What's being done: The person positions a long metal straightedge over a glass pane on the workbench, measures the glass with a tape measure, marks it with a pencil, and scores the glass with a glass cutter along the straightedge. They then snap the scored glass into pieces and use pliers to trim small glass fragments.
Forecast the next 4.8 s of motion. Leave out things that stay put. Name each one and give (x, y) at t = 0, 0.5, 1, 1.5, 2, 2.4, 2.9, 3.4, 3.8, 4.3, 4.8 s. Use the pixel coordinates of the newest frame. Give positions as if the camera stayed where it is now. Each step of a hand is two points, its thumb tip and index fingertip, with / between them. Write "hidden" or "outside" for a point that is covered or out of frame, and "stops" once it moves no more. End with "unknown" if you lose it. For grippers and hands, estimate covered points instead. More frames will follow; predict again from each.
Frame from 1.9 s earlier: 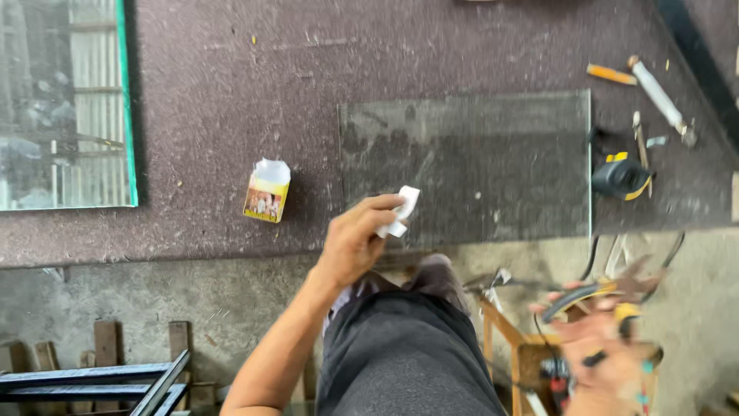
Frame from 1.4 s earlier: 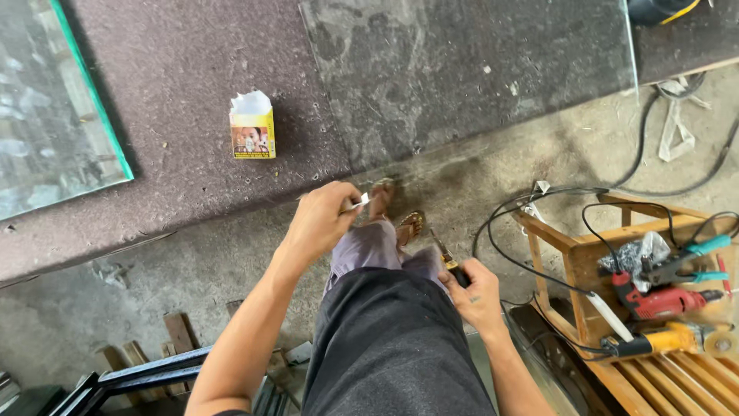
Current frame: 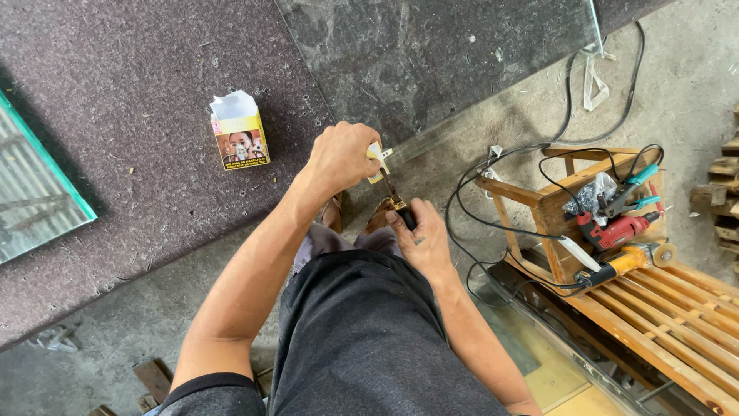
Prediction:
pliers with black and yellow handles: (397, 201) (395, 200) (395, 200) (449, 235) (440, 170) (458, 198) (405, 204) (407, 197) (408, 198) (402, 197) (406, 206)
torn yellow and white cardboard scrap: (378, 159) (377, 159) (370, 157) (430, 194) (412, 129) (401, 135) (381, 159) (383, 155) (383, 155) (376, 150) (385, 163)
left hand: (373, 165)/(375, 151) (371, 164)/(373, 151) (378, 90)/(356, 37) (385, 98)/(368, 61) (405, 129)/(402, 117) (391, 139)/(388, 125) (376, 156)/(373, 148) (382, 152)/(376, 147) (383, 151)/(376, 144) (335, 113)/(344, 88) (335, 108)/(342, 81)
right hand: (385, 213)/(408, 220) (384, 209)/(399, 217) (392, 213)/(395, 213) (439, 248)/(443, 239) (425, 183)/(447, 193) (446, 209)/(455, 221) (399, 219)/(406, 226) (399, 209)/(405, 215) (397, 207)/(410, 218) (397, 206)/(406, 213) (403, 217)/(406, 216)

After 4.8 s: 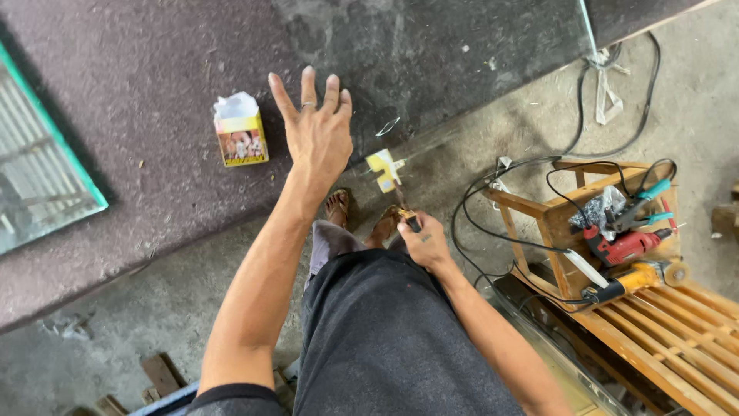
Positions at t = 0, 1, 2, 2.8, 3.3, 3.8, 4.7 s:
pliers with black and yellow handles: (405, 211) (397, 167) (384, 208) (388, 208) (394, 208) (393, 209) (396, 195)
torn yellow and white cardboard scrap: (386, 169) (374, 125) (362, 163) (369, 167) (377, 165) (379, 173) (408, 160)
small glass shard: hidden (384, 131) (380, 113) stops
left hand: (335, 114)/(343, 89) (363, 131)/(356, 128) (355, 174)/(349, 167) (362, 174)/(362, 156) (365, 173)/(366, 155) (367, 185)/(361, 167) (395, 163)/(401, 153)
right hand: (402, 223)/(405, 222) (389, 181)/(406, 192) (375, 217)/(388, 228) (380, 218)/(392, 223) (387, 222)/(399, 226) (386, 221)/(394, 232) (384, 198)/(392, 204)

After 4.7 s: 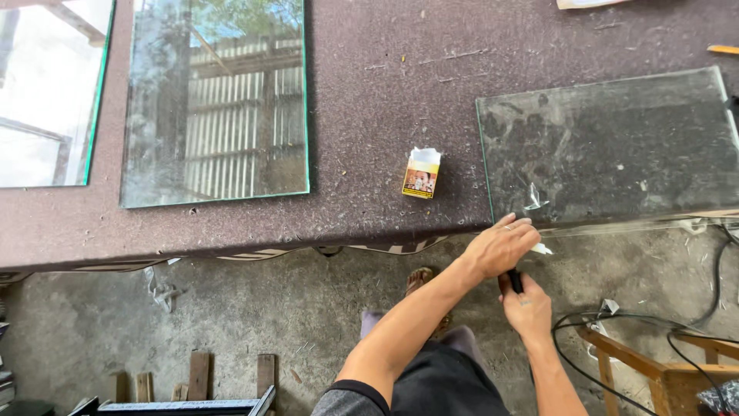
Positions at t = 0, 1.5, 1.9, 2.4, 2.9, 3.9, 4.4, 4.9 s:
pliers with black and yellow handles: (514, 277) (514, 273) (510, 271) (508, 270) (546, 333) (534, 271) (534, 286) (534, 277)
torn yellow and white cardboard scrap: (539, 247) (535, 242) (531, 230) (530, 230) (511, 226) (535, 227) (538, 239) (532, 238)
left hand: (525, 246)/(533, 239) (525, 235)/(531, 233) (532, 226)/(534, 219) (529, 222)/(528, 221) (507, 231)/(507, 223) (530, 234)/(524, 227) (529, 247)/(527, 238) (523, 243)/(520, 237)
right hand: (501, 275)/(506, 285) (506, 277)/(511, 272) (503, 278)/(501, 285) (498, 274)/(502, 288) (536, 335)/(535, 351) (525, 279)/(524, 288) (527, 295)/(528, 308) (526, 284)/(525, 293)

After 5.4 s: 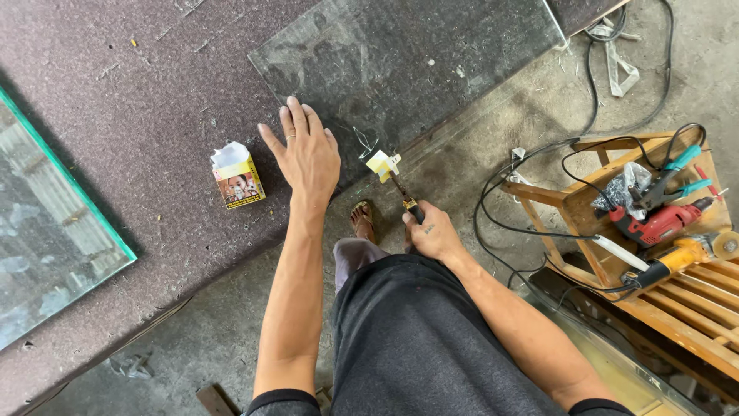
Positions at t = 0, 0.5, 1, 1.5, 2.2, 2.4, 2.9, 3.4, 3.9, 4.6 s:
pliers with black and yellow handles: (409, 202) (430, 223) (436, 178) (446, 181) (406, 209) (406, 208) (403, 206) (402, 209) (409, 214) (461, 223)
torn yellow and white cardboard scrap: (383, 164) (409, 188) (396, 141) (373, 128) (373, 172) (373, 171) (372, 170) (372, 171) (380, 178) (399, 182)
small glass shard: hidden hidden (417, 132) (394, 121) (391, 126) stops
left hand: (325, 129)/(302, 103) (326, 131)/(304, 107) (389, 147)/(378, 135) (363, 137)/(360, 130) (365, 175)/(360, 169) (365, 174)/(360, 168) (364, 173)/(359, 167) (363, 173)/(358, 169) (369, 180)/(363, 179) (388, 184)/(382, 175)
right hand: (405, 213)/(409, 217) (427, 236)/(428, 233) (429, 195)/(447, 187) (440, 198)/(452, 200) (402, 222)/(408, 228) (401, 220)/(405, 226) (399, 218)/(403, 224) (394, 219)/(409, 222) (404, 227)/(411, 230) (454, 234)/(459, 239)

